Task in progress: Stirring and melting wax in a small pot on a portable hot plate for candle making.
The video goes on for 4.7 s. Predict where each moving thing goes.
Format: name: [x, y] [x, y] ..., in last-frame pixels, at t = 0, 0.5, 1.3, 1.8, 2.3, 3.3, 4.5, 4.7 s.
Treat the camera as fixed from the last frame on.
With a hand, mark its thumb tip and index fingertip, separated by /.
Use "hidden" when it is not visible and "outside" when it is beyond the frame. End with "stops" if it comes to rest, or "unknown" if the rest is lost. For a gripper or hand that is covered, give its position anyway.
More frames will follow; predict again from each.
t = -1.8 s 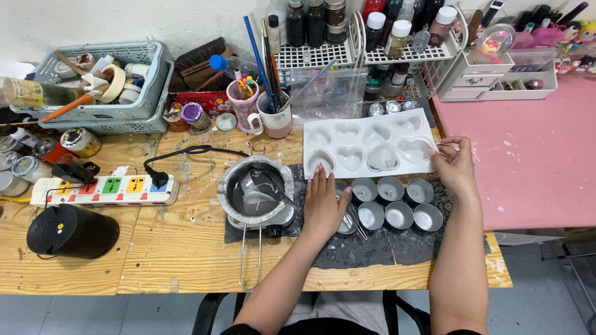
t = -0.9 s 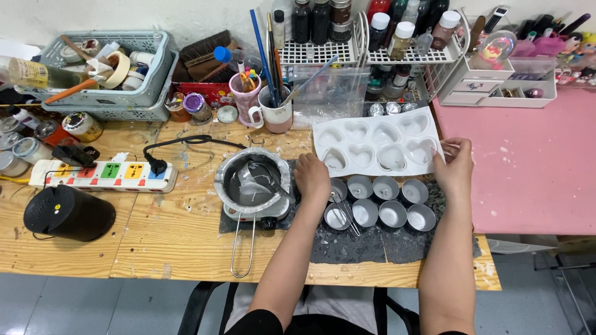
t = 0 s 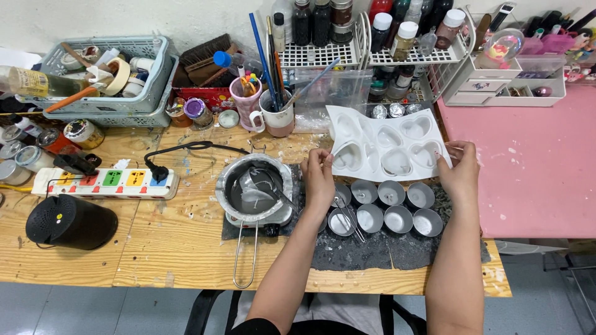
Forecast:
white silicone heart mold: [386, 144] [383, 142] [378, 143] [380, 143] [383, 142] [379, 144] [199, 197] [199, 197]
left hand: [331, 156]/[327, 155] [330, 155]/[328, 154] [331, 155]/[329, 155] [331, 154]/[330, 156] [331, 154]/[329, 154] [328, 155]/[324, 154] [311, 274]/[323, 261] [282, 304]/[304, 275]
right hand: [438, 156]/[454, 144] [368, 165]/[365, 149] [351, 158]/[349, 149] [349, 160]/[346, 153] [345, 164]/[347, 149] [357, 160]/[360, 153] [266, 179]/[257, 166] [290, 195]/[299, 176]

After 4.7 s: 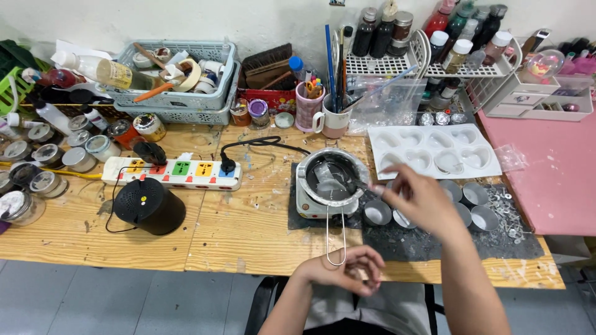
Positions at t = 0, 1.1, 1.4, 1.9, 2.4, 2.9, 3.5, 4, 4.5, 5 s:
steel melting pot with wire handle: [332, 177] [344, 184] stops
metal spoon: [360, 184] [364, 207] [368, 197] [373, 197] [368, 198] [371, 176] [365, 197] [368, 198] [380, 179] [378, 188]
left hand: [365, 294]/[383, 268] [340, 238]/[355, 249] [342, 237]/[357, 248] [342, 237]/[357, 249] [343, 238]/[356, 250] [344, 240]/[357, 251] [346, 238]/[359, 250] [346, 242]/[360, 253] stops
right hand: [377, 190]/[383, 174] [391, 222]/[388, 215] [397, 213]/[392, 210] [396, 200]/[392, 199] [405, 186]/[393, 190] [413, 182]/[401, 179] [378, 201]/[375, 196] [389, 197]/[383, 197] [402, 191]/[399, 188] [399, 191]/[395, 190]

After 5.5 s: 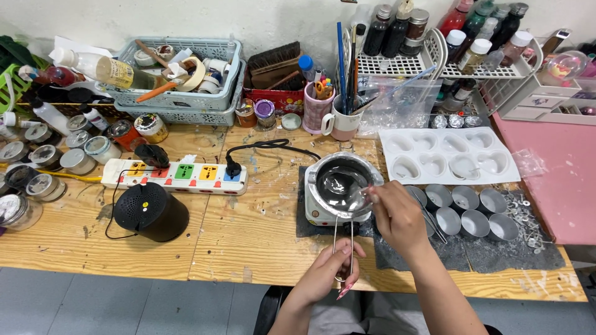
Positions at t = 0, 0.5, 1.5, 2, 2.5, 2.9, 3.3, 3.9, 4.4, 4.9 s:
metal spoon: [359, 196] [375, 188] [373, 188] [373, 195] [366, 191] [370, 192] [384, 175] [373, 186] stops
metal tweezers: [433, 226] [433, 226] [433, 226] [433, 226] [433, 226] [433, 226] [433, 226] [433, 226] [433, 226] [478, 232]
left hand: [348, 246]/[360, 257] [349, 246]/[360, 256] [347, 246]/[359, 255] [347, 245]/[359, 255] [346, 245]/[358, 254] [347, 246]/[359, 255] [347, 245]/[359, 255] [350, 246]/[362, 254] [366, 242]/[377, 251] [365, 243]/[376, 250]
right hand: [370, 195]/[368, 190] [402, 186]/[391, 186] [410, 191]/[397, 192] [416, 199]/[404, 200] [401, 184]/[391, 188] [400, 180]/[388, 185] [423, 179]/[411, 179] [396, 188]/[390, 174] [431, 239]/[445, 232] [478, 242]/[475, 237]

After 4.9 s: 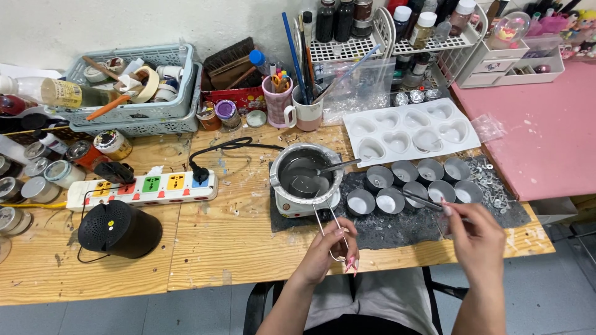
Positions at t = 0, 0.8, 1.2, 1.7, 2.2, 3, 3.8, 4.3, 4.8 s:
metal tweezers: [428, 203] [353, 184] [299, 175] [289, 164] [276, 176] [317, 204] [323, 189] [331, 207] [333, 207]
small aluminium tealight cup: [302, 184] [302, 184] [302, 184] [302, 184] [292, 186] [313, 184] [316, 172] [320, 187] [321, 188]
right hand: [448, 212]/[445, 208] [364, 174]/[364, 171] [305, 178]/[298, 170] [312, 167]/[299, 152] [318, 183]/[296, 164] [357, 213]/[341, 208] [351, 193]/[336, 185] [366, 215]/[348, 206] [365, 217]/[350, 208]

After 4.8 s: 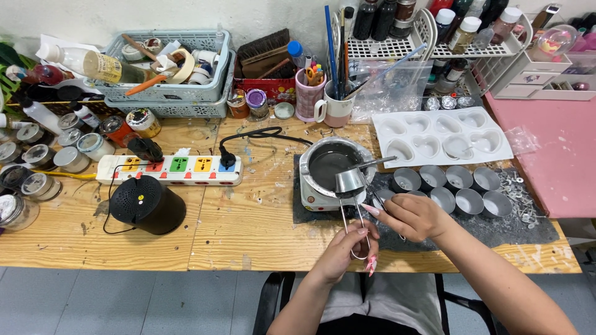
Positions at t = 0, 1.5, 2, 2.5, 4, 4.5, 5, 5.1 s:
metal spoon: [371, 163] [371, 163] [371, 163] [371, 163] [371, 163] [371, 163] [353, 167] [365, 165]
metal tweezers: [376, 197] [418, 167] [400, 151] [390, 142] [423, 184] [406, 174] stops
small aluminium tealight cup: [349, 182] [385, 174] stops
right hand: [390, 217]/[376, 206] [419, 162]/[415, 153] [403, 145]/[403, 136] [391, 138]/[388, 132] [429, 193]/[434, 189] [413, 185]/[423, 170] [382, 163]/[371, 164] [394, 162]/[382, 160]

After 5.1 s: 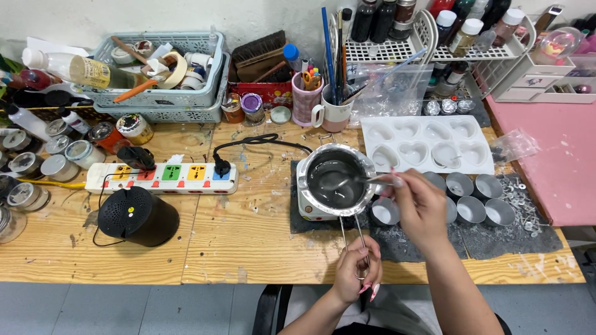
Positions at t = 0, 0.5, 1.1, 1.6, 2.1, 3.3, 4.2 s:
metal spoon: [365, 181] [365, 184] [360, 191] [356, 184] [357, 198] [360, 199] [541, 223]
right hand: [396, 178]/[383, 176] [387, 198]/[387, 192] [397, 179]/[383, 186] [410, 173]/[393, 180] [402, 207]/[392, 210] [419, 196]/[401, 201] outside/[573, 239]

